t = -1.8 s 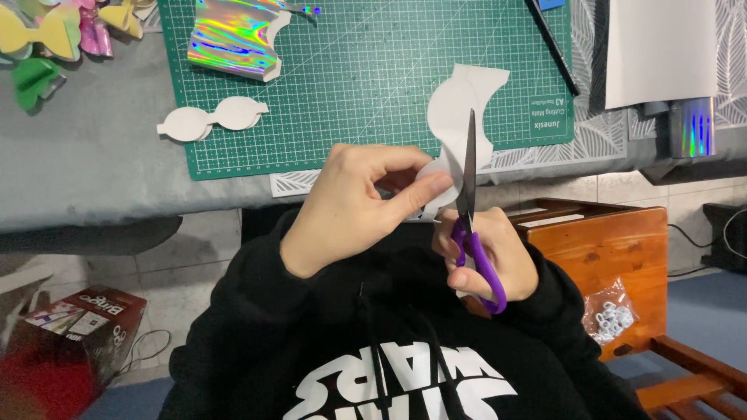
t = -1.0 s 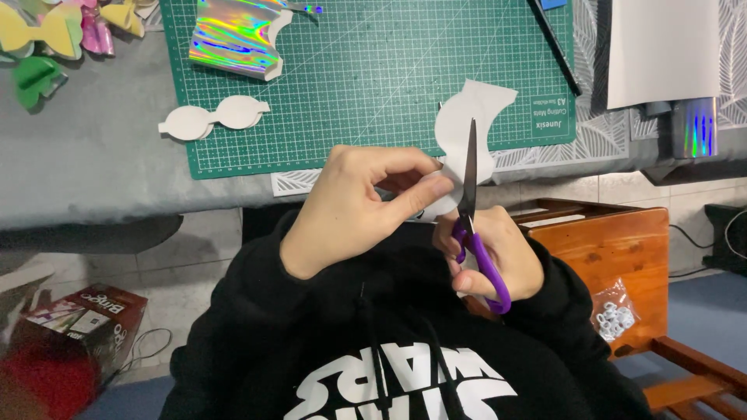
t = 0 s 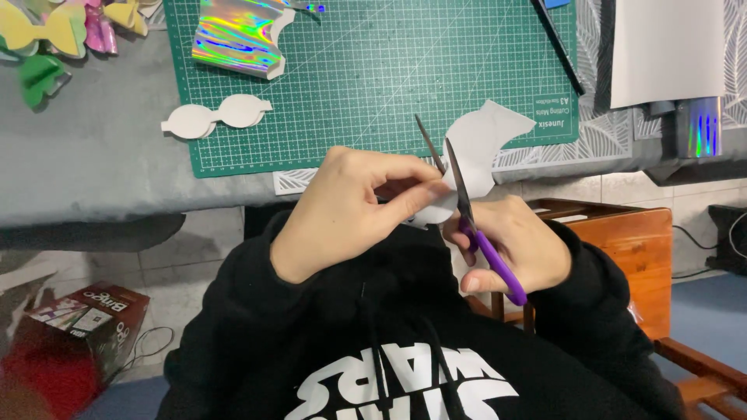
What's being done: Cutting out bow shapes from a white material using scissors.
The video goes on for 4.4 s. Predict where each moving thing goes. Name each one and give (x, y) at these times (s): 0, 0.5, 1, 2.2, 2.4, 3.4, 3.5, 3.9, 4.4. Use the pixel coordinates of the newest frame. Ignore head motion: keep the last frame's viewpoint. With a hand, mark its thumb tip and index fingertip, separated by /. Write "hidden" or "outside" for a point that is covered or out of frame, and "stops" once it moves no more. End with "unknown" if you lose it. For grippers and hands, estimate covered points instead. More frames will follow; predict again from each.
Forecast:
purple-handled scissors: (469, 222) (469, 218) (467, 215) (452, 223) (455, 226) (455, 197) stops
white strip of bow material: (465, 163) (464, 164) (463, 164) (455, 164) (456, 165) (447, 166) (449, 170) (451, 176) (450, 176)
left hand: (437, 191)/(443, 181) (438, 190)/(441, 182) (440, 179)/(438, 173) (446, 174)/(441, 170) (450, 175)/(444, 169) (438, 168)/(430, 161) (441, 172)/(432, 165) stops
right hand: (463, 292)/(469, 248) (460, 286)/(482, 251) (454, 281)/(478, 249) (428, 272)/(419, 248) (437, 275)/(409, 216) (423, 269)/(421, 245) (425, 272)/(414, 246) (426, 274)/(415, 236) (422, 271)/(425, 242)

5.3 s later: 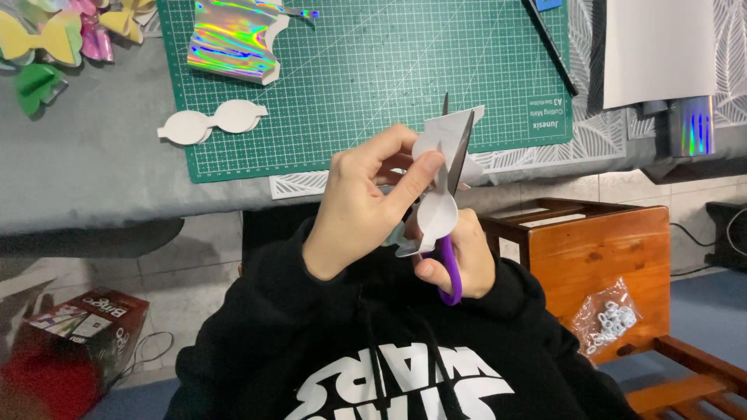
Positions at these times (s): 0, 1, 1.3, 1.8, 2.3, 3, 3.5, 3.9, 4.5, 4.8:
purple-handled scissors: (452, 195) (463, 191) (463, 195) (458, 196) (457, 201) (455, 206) (457, 211) stops
white strip of bow material: (441, 177) (451, 184) (450, 185) (445, 188) (441, 192) (437, 197) (434, 200) (436, 194) (432, 196) (435, 187)
left hand: (439, 159)/(432, 158) (444, 172)/(427, 189) (442, 172)/(435, 182) (439, 175)/(425, 183) (435, 174)/(421, 182) (436, 179)/(415, 184) (434, 180)/(412, 185) (439, 182)/(437, 182) (434, 184)/(428, 189) (433, 180)/(428, 175)
right hand: (422, 271)/(415, 242) (433, 278)/(411, 236) (428, 278)/(425, 250) (434, 278)/(423, 237) (435, 271)/(423, 246) (443, 274)/(420, 245) (440, 273)/(428, 252) (444, 279)/(436, 255) (445, 278)/(447, 255) (442, 281)/(451, 259)

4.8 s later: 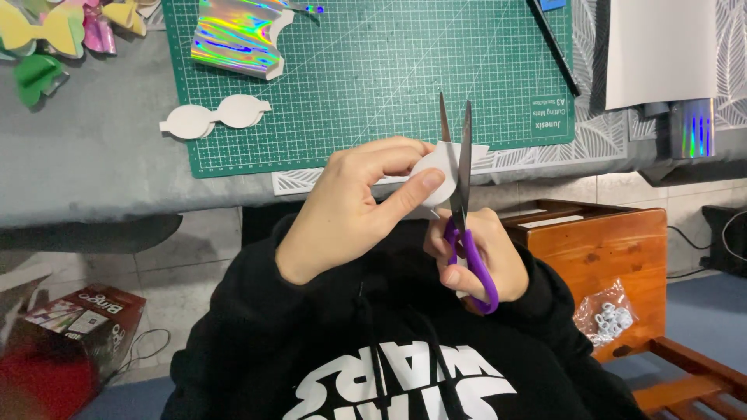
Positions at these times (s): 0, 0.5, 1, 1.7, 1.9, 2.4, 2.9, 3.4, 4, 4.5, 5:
purple-handled scissors: (460, 215) (460, 212) (463, 219) (462, 218) (463, 218) (465, 219) (460, 218) (456, 211) (455, 209) (452, 208) (528, 157)
white strip of bow material: (439, 184) (441, 189) (437, 196) (441, 199) (440, 201) (440, 204) (437, 202) (440, 211) (443, 213) (439, 210) (423, 190)
left hand: (437, 178)/(431, 173) (437, 184)/(426, 179) (438, 190)/(428, 192) (438, 188)/(436, 182) (438, 190)/(438, 184) (439, 192)/(440, 186) (435, 186)/(430, 183) (440, 184)/(435, 184) (444, 185)/(439, 187) (438, 181)/(430, 186) (422, 168)/(410, 178)
right hand: (445, 279)/(453, 257) (451, 283)/(449, 249) (448, 289)/(463, 259) (457, 292)/(453, 250) (453, 288)/(460, 253) (452, 291)/(470, 259) (447, 286)/(467, 259) (428, 275)/(439, 257) (424, 273)/(427, 258) (418, 264)/(431, 250) (451, 197)/(461, 185)

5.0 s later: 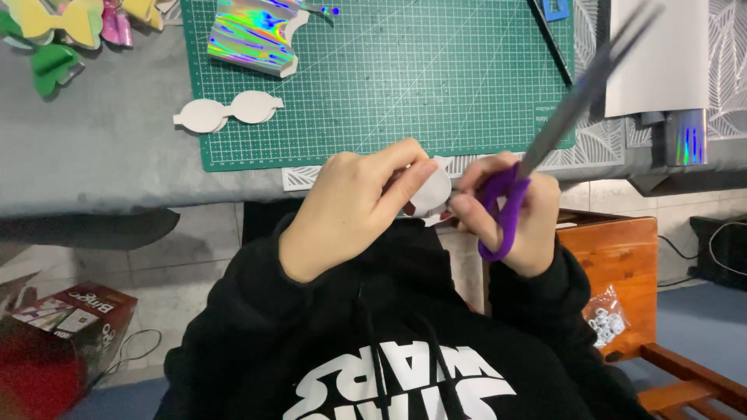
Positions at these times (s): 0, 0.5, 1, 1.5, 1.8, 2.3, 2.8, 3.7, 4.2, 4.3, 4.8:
purple-handled scissors: (531, 161) (555, 76) (485, 178) (418, 207) (415, 202) (414, 196) (461, 149) (482, 153) (414, 215) (411, 211) (408, 209)
white strip of bow material: (430, 190) (435, 151) (398, 148) (403, 162) (401, 163) (373, 170) (391, 192) (382, 160) (381, 176) (381, 179) (378, 181)
left hand: (431, 167)/(417, 178) (413, 193)/(419, 202) (386, 162)/(393, 169) (390, 169)/(396, 171) (390, 168)/(395, 173) (389, 162)/(396, 168) (396, 180)/(405, 178) (371, 173)/(383, 183) (380, 179)/(389, 189) stops
right hand: (456, 197)/(465, 187) (488, 94)/(490, 89) (469, 211)/(471, 204) (418, 256)/(426, 238) (411, 251)/(418, 234) (403, 237)/(419, 234) (416, 178)/(419, 167) (459, 189)/(466, 186) (412, 262)/(425, 242) (410, 257)/(419, 238) (402, 256)/(417, 239)

